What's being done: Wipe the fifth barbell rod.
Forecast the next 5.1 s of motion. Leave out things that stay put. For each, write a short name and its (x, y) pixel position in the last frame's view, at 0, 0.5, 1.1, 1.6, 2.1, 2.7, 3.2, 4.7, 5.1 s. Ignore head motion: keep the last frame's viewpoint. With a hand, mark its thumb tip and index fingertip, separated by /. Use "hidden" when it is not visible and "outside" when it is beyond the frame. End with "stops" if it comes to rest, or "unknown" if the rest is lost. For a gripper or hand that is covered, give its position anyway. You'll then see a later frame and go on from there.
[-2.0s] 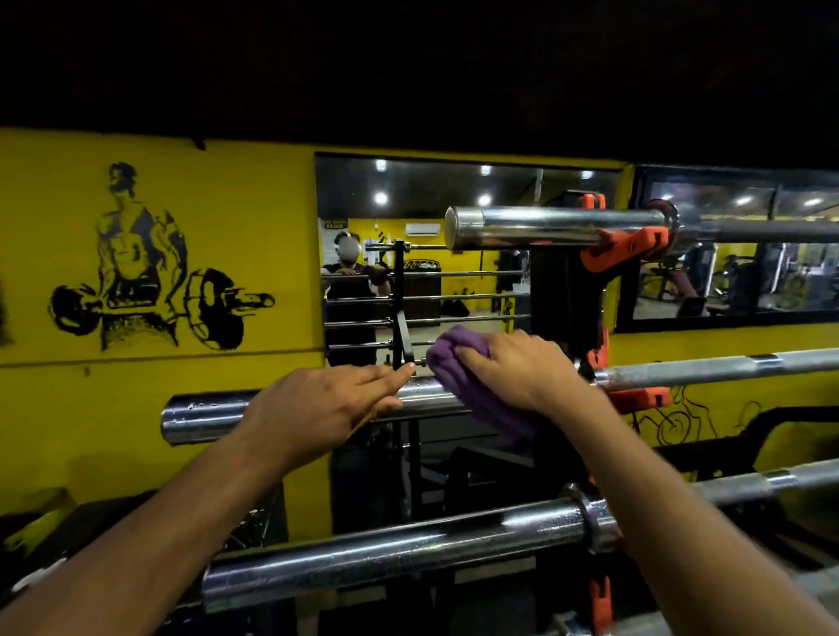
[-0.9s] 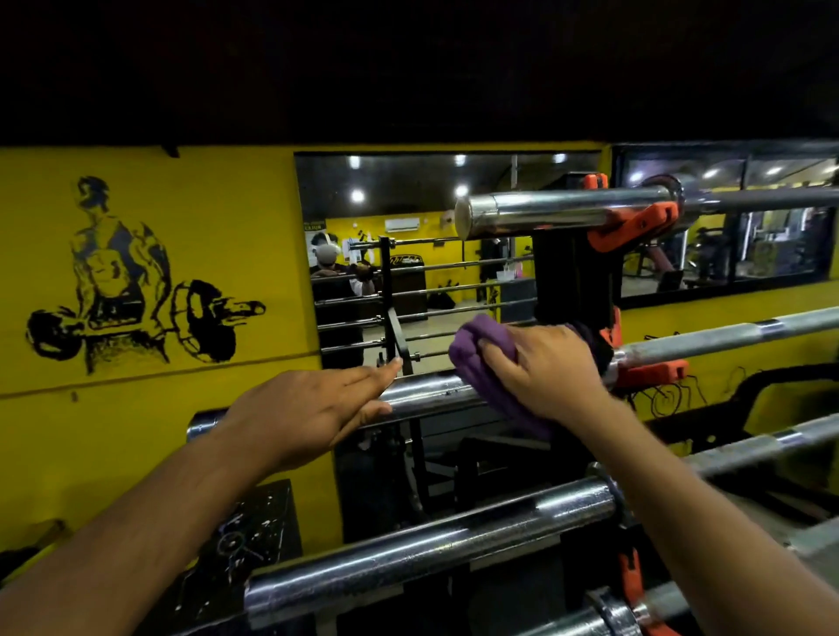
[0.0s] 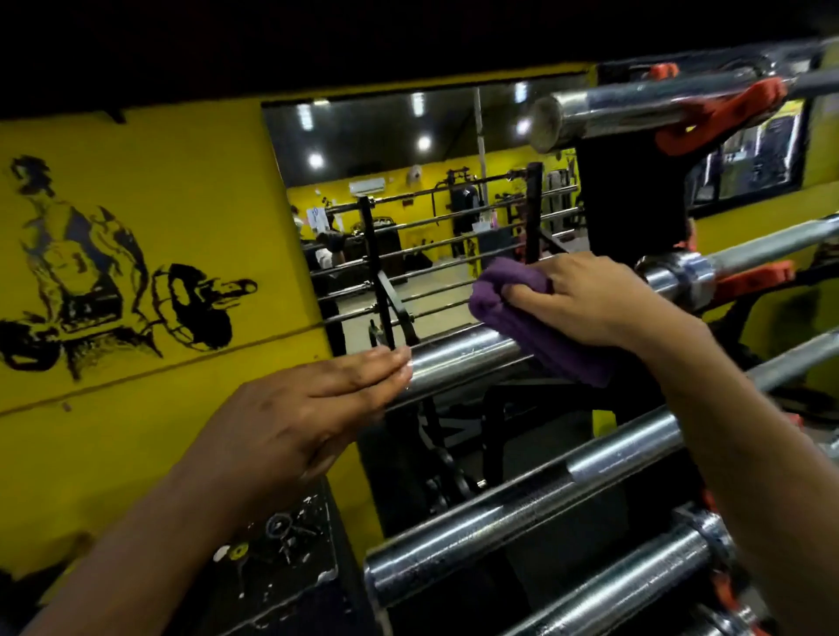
purple cleaning cloth: (535, 319) (526, 328) (523, 313) (566, 425) (599, 443) (410, 364) (298, 379) hidden (645, 424)
left hand: (368, 411)/(414, 365) (359, 411)/(408, 369) (364, 410)/(403, 372) (365, 414)/(404, 372) (335, 429)/(366, 352) (386, 318)/(411, 303) (475, 289)/(509, 273) (537, 290)/(576, 275) (473, 375)/(517, 314)
right hand: (498, 288)/(526, 303) (523, 310)/(530, 314) (528, 278)/(546, 311) (590, 407)/(573, 406) (659, 432)/(645, 392) (406, 316)/(391, 310) (304, 373)/(299, 372) unknown

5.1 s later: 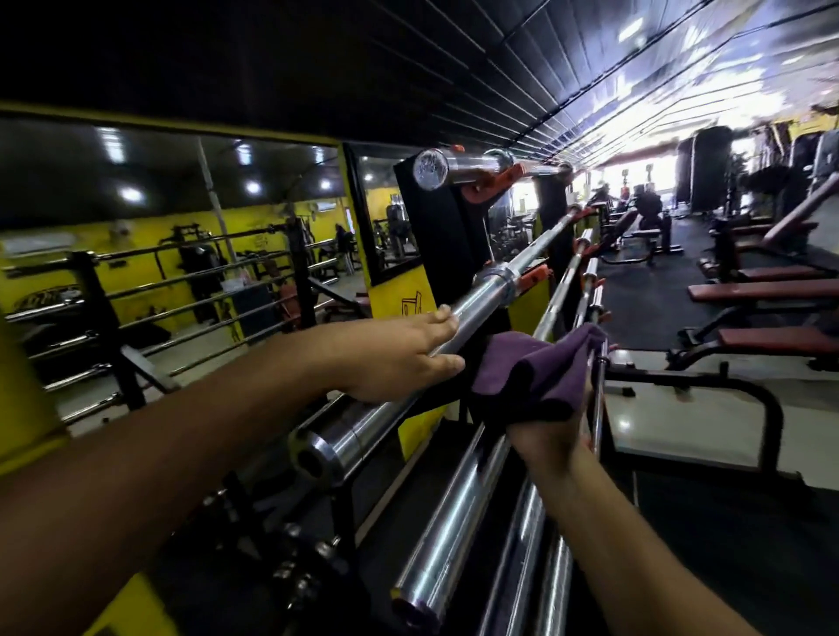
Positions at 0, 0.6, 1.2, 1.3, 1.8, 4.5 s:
purple cleaning cloth: (535, 374) (476, 296) (457, 312) (440, 327) (471, 327) (341, 548)
left hand: (461, 359)/(459, 311) (438, 409)/(468, 323) (420, 398)/(456, 328) (423, 396)/(453, 327) (403, 448)/(408, 368) (477, 302)/(487, 322)
right hand: (571, 334)/(511, 347) (474, 302)/(453, 296) (472, 288)/(449, 309) (468, 282)/(442, 314) (487, 279)/(454, 305) (377, 516)/(321, 521)

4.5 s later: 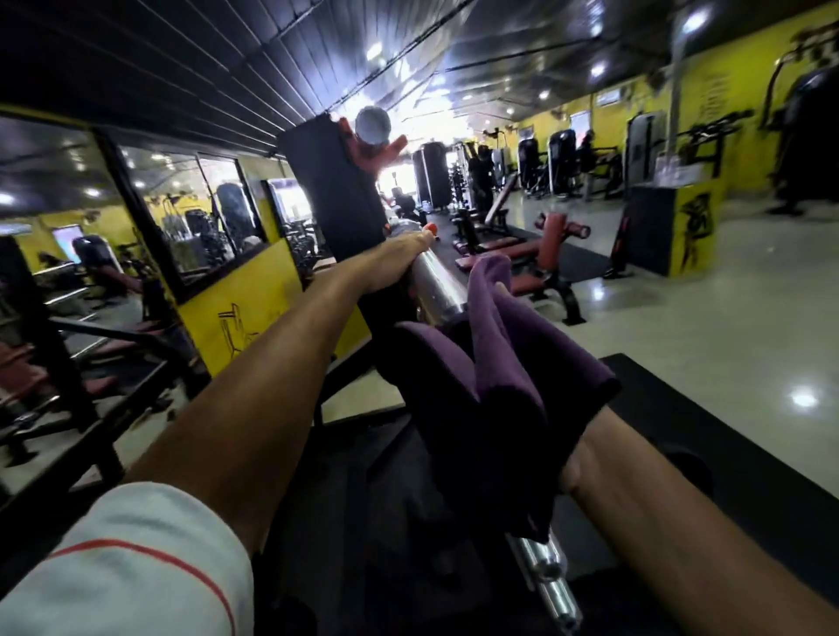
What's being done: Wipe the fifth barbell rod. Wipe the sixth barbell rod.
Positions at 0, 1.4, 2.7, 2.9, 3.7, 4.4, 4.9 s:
purple cleaning cloth: (496, 393) outside outside (787, 331) (570, 287) (482, 264) (440, 245)
left hand: (431, 239)/(430, 259) (752, 529)/(751, 525) (703, 355)/(700, 354) (675, 345)/(671, 345) (545, 322)/(535, 323) (478, 265)/(475, 266) (441, 243)/(438, 243)
right hand: (500, 368)/(487, 371) outside outside (795, 333)/(786, 330) (576, 287)/(570, 285) (477, 259)/(475, 256) (446, 251)/(443, 255)

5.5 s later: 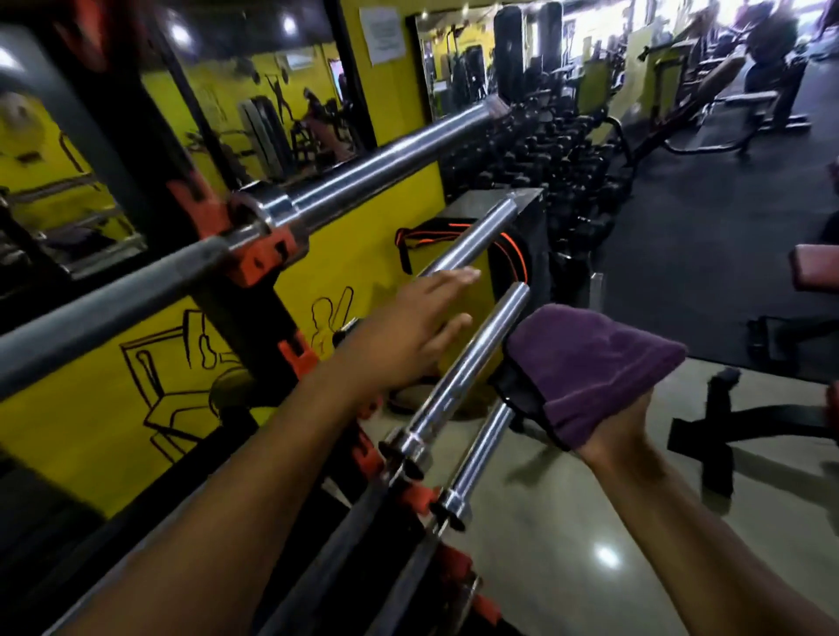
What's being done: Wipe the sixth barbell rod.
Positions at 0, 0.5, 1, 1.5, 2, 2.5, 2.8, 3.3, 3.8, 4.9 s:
purple cleaning cloth: (583, 370) (491, 216) (476, 236) (497, 214) (473, 231) (452, 260) (438, 265) (440, 269) (449, 267) (423, 286)
left hand: (466, 312)/(469, 269) (441, 297)/(448, 254) (430, 298)/(447, 256) (430, 299)/(446, 255) (432, 296)/(448, 253) (425, 301)/(431, 263) (400, 344)/(404, 305) (398, 342)/(402, 308) (372, 364)/(380, 315) (355, 381)/(359, 326)
right hand: (630, 337)/(578, 332) (493, 209)/(495, 193) (475, 215)/(469, 219) (503, 185)/(494, 196) (472, 201)/(469, 212) (447, 235)/(446, 230) (433, 247)/(432, 245) (438, 252)/(433, 250) (439, 245)/(436, 238) (397, 259)/(407, 264)

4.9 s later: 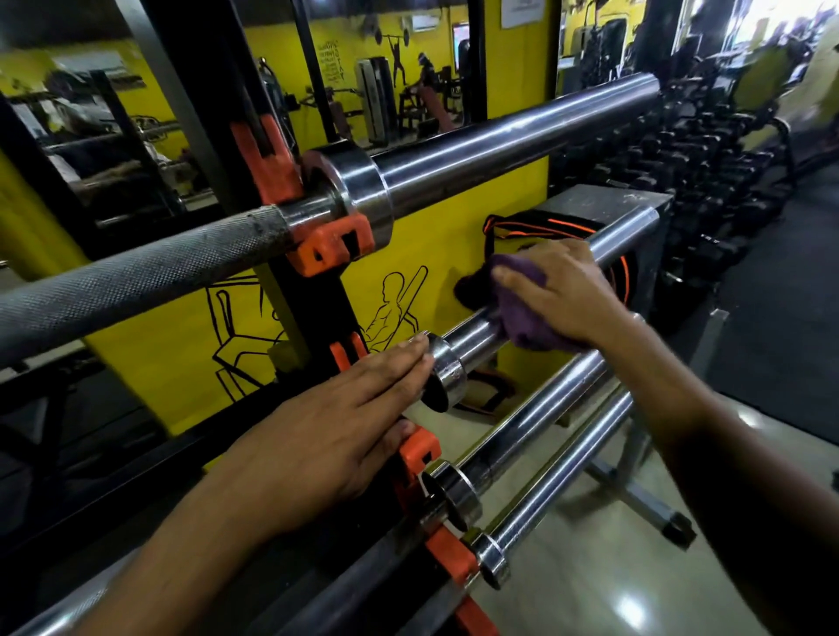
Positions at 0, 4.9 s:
left hand: (413, 421)/(433, 348) (507, 359)/(534, 303)

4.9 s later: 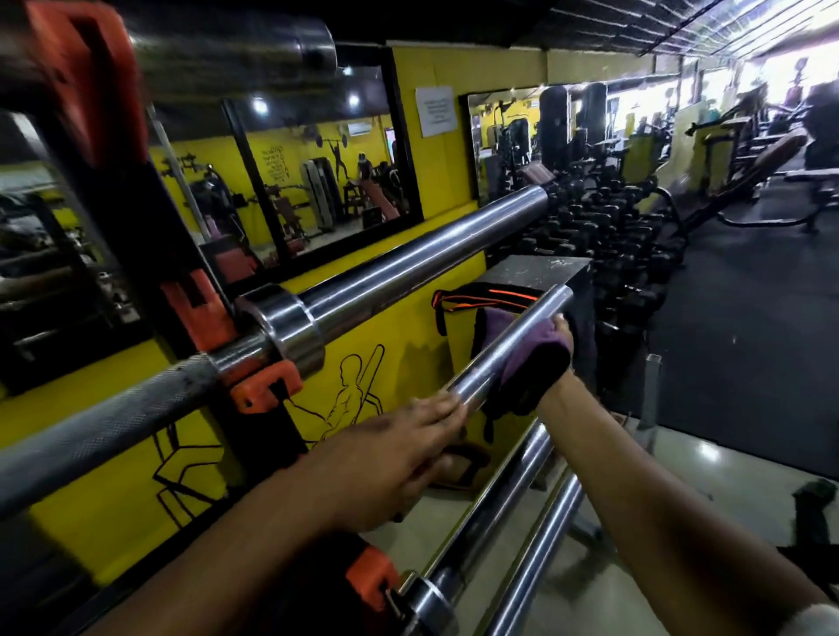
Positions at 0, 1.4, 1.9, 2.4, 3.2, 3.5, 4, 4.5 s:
purple cleaning cloth: hidden hidden hidden (437, 533) (401, 485) (397, 465) (395, 462) (444, 564)

